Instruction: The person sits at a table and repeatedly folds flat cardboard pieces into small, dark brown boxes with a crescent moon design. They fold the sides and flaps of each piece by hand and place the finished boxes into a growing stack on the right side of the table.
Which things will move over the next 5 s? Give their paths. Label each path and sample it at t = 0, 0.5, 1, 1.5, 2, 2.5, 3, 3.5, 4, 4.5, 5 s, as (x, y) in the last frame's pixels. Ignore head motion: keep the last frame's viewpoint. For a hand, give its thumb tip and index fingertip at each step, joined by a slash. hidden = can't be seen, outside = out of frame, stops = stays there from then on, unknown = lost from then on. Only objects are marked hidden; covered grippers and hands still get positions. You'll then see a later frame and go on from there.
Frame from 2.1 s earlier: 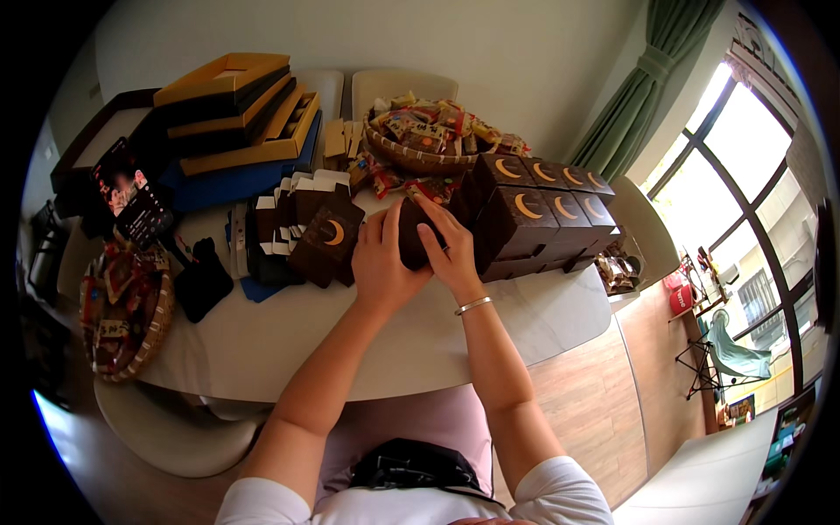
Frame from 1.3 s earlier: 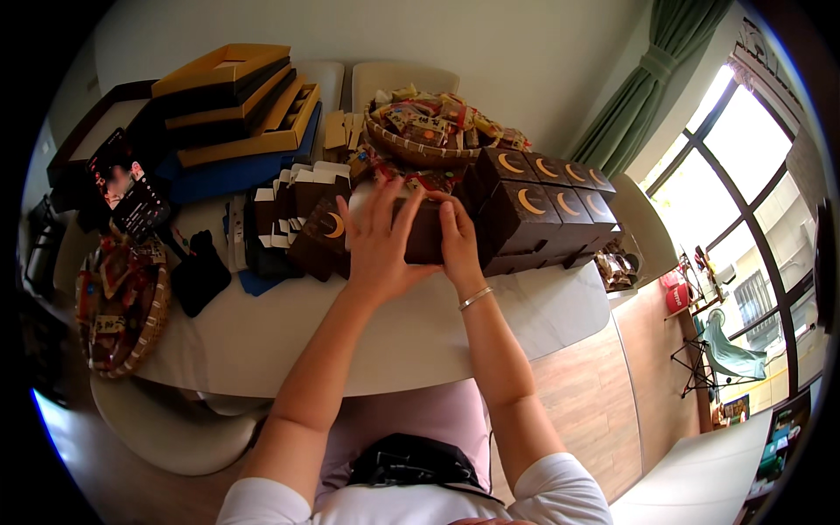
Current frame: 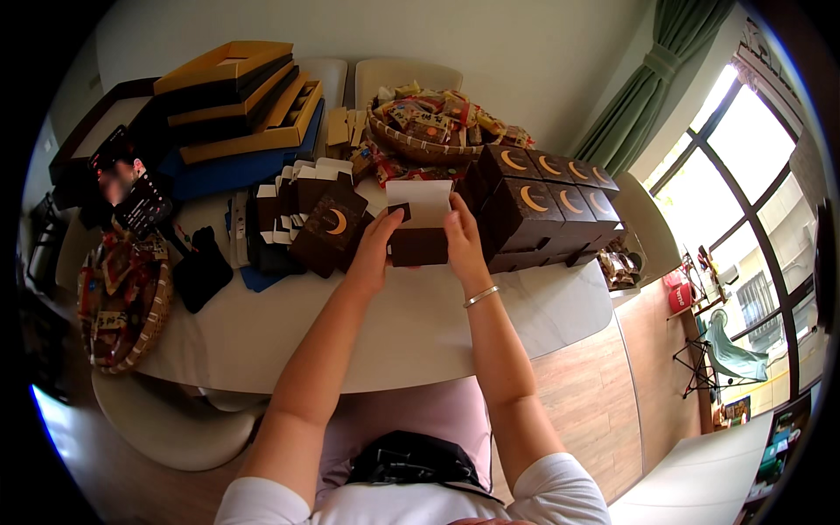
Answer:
dark brown crescent moon box: (420, 234) (421, 221) (419, 223) (416, 217) (417, 219) (417, 216) (405, 221) (419, 199) (389, 228) (402, 211) (516, 229)
left hand: (397, 208)/(412, 211) (425, 226)/(383, 181) (429, 250)/(408, 197) (425, 246)/(394, 183) (425, 247)/(401, 185) (428, 236)/(403, 185) (404, 215)/(400, 190) (410, 210)/(401, 196) (367, 196)/(377, 200) (368, 193)/(368, 177) (500, 235)/(471, 186)
right hand: (442, 206)/(434, 193) (445, 203)/(436, 196) (429, 213)/(426, 193) (436, 204)/(430, 189) (431, 207)/(427, 191) (416, 223)/(424, 188) (415, 240)/(435, 179) (408, 232)/(441, 178) (396, 262)/(415, 183) (401, 247)/(426, 182) (488, 278)/(538, 227)

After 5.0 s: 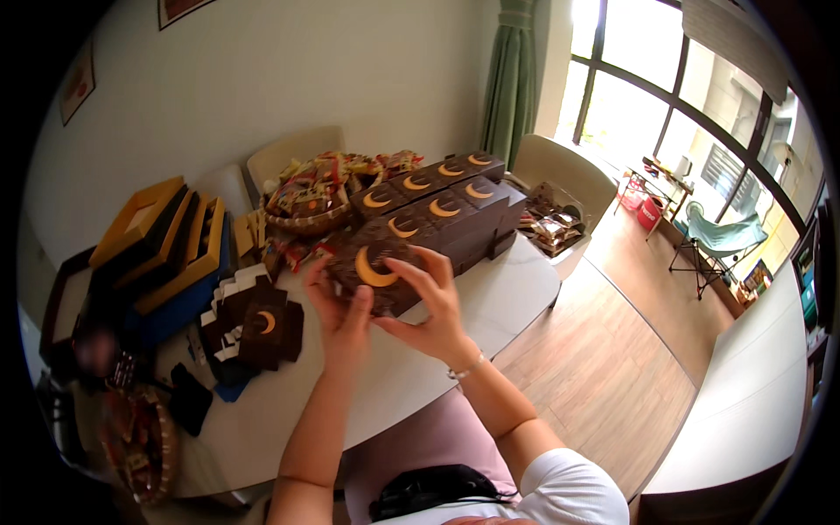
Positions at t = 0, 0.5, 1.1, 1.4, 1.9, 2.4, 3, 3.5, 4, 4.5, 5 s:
dark brown crescent moon box: (374, 272) (556, 208) (503, 188) stops
dark brown crescent moon box: (268, 328) (268, 328) (268, 328) (268, 328) (268, 328) (280, 320) (303, 293) (290, 305) (307, 312) (305, 307) (294, 300)
left hand: (363, 284)/(326, 253) (529, 219)/(517, 183) (474, 221)/(468, 189) (488, 218)/(488, 176) (325, 276)/(309, 256) (280, 322)/(257, 317) (285, 304)/(282, 303) (301, 299)/(305, 294) (286, 302)/(293, 302) (306, 312)/(285, 287) (278, 305)/(270, 284)
right hand: (382, 320)/(394, 258) (538, 241)/(567, 216) (491, 205)/(508, 181) (514, 200)/(528, 183) (360, 337)/(351, 329) (309, 328)/(312, 306) (324, 276)/(320, 278) (299, 303)/(287, 297) (307, 296)/(307, 289) (307, 297)/(314, 265) (312, 281)/(310, 266)

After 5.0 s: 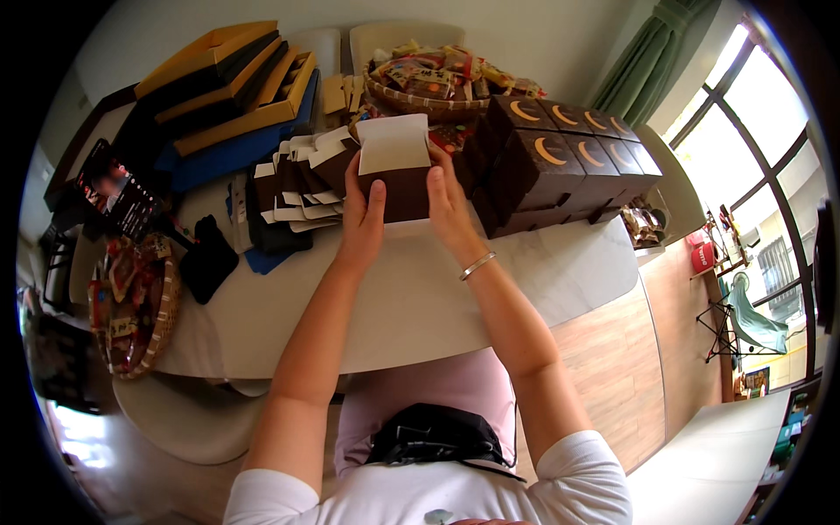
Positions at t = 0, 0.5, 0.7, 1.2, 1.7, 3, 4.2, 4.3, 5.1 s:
dark brown crescent moon box: (396, 179) (405, 187) (404, 188) (415, 193) (413, 191) (417, 186) (406, 185) (405, 185) (432, 213)
left hand: (377, 177)/(367, 151) (385, 193)/(371, 154) (387, 192)/(377, 163) (395, 188)/(391, 173) (409, 193)/(383, 158) (421, 221)/(400, 160) (415, 215)/(386, 148) (415, 215)/(386, 148) (425, 243)/(443, 184)
right hand: (432, 166)/(426, 149) (440, 163)/(427, 155) (441, 167)/(424, 160) (441, 161)/(424, 158) (440, 166)/(436, 156) (455, 157)/(428, 148) (420, 175)/(415, 153) (418, 176)/(414, 154) (460, 150)/(421, 173)

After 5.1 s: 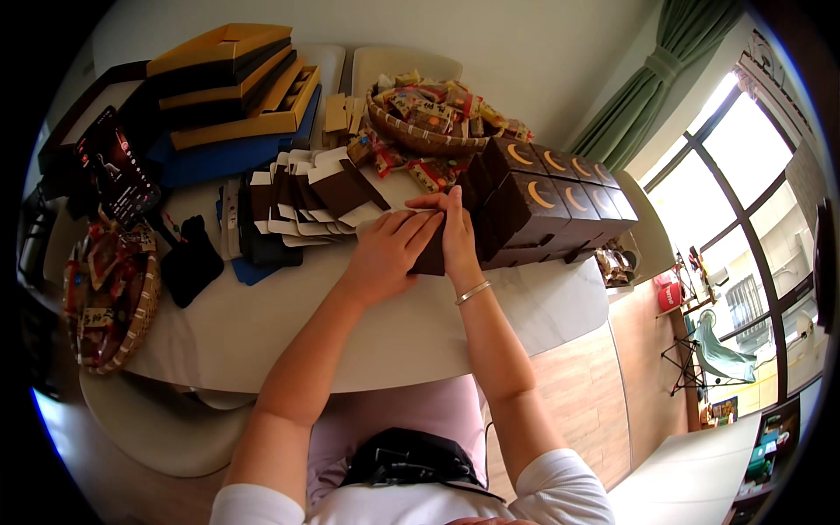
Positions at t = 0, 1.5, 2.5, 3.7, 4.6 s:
dark brown crescent moon box: (425, 243) (411, 214) (405, 220) (394, 214) (398, 221)
left hand: (412, 270)/(438, 216) (402, 212)/(391, 184) (411, 255)/(389, 191) (408, 238)/(383, 175) (410, 241)/(396, 188)
right hand: (457, 185)/(416, 203) (448, 186)/(425, 184) (420, 207)/(414, 185) (410, 205)/(405, 184) (403, 216)/(402, 187)

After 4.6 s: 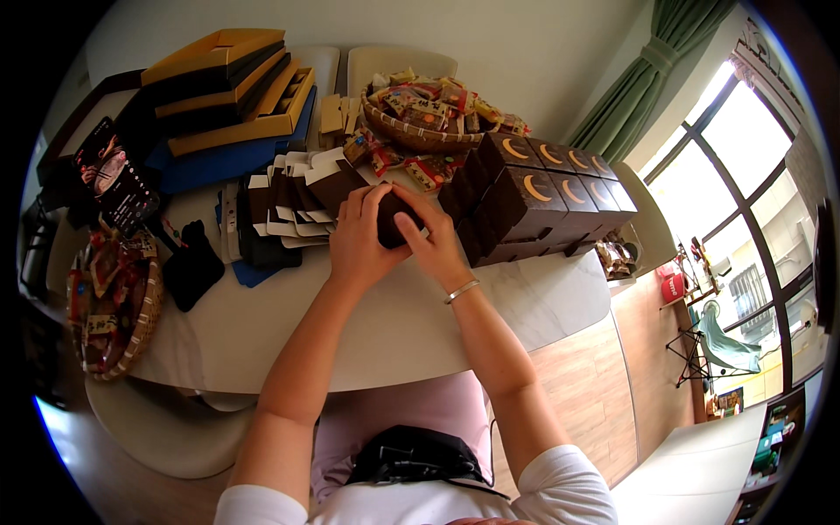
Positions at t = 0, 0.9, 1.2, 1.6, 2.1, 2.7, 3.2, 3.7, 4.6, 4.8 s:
dark brown crescent moon box: (395, 219) (384, 210) (391, 203) (409, 181) (527, 139) (520, 141) stops
dark brown crescent moon box: (336, 184) (336, 184) (336, 184) (336, 184) (336, 184) (336, 184) (302, 194) (374, 196) (404, 200) (408, 185)
left hand: (407, 239)/(392, 186) (342, 189)/(387, 186) (359, 190)/(387, 186) (382, 181)/(373, 160) (484, 143)/(474, 143) (391, 186)/(368, 151) (340, 202)/(318, 178) (363, 198)/(331, 178) (364, 198)/(366, 190) (348, 191)/(350, 181)
right hand: (400, 214)/(398, 185) (387, 259)/(398, 175) (389, 244)/(412, 165) (398, 221)/(440, 158) (528, 147)/(550, 133) (434, 205)/(444, 177) (344, 224)/(360, 187) (400, 202)/(394, 197) (429, 190)/(425, 178) (440, 190)/(433, 185)

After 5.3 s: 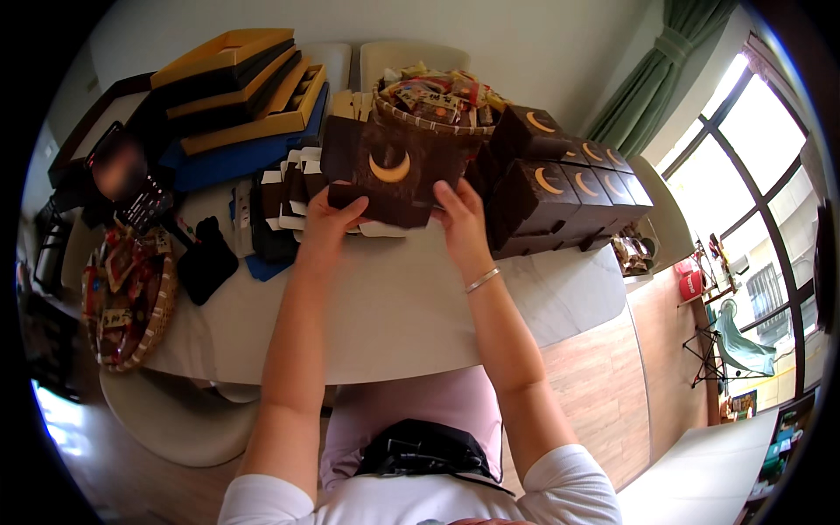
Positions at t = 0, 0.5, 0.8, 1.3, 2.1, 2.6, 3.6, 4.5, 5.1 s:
dark brown crescent moon box: (391, 168) (399, 186) (411, 201) (401, 206) (416, 214) (401, 201) (415, 206) (408, 226) (408, 208)
left hand: (366, 198)/(364, 184) (354, 184)/(361, 174) (378, 188)/(378, 179) (397, 197)/(388, 184) (395, 199)/(393, 188) (404, 225)/(364, 177) (414, 218)/(393, 184) (402, 212)/(411, 202) (431, 244)/(396, 174)
right hand: (435, 183)/(428, 182) (427, 191)/(429, 177) (438, 179)/(435, 171) (446, 172)/(420, 169) (426, 193)/(424, 173) (445, 176)/(434, 161) (464, 172)/(441, 163) (440, 189)/(432, 182) (449, 180)/(443, 172)

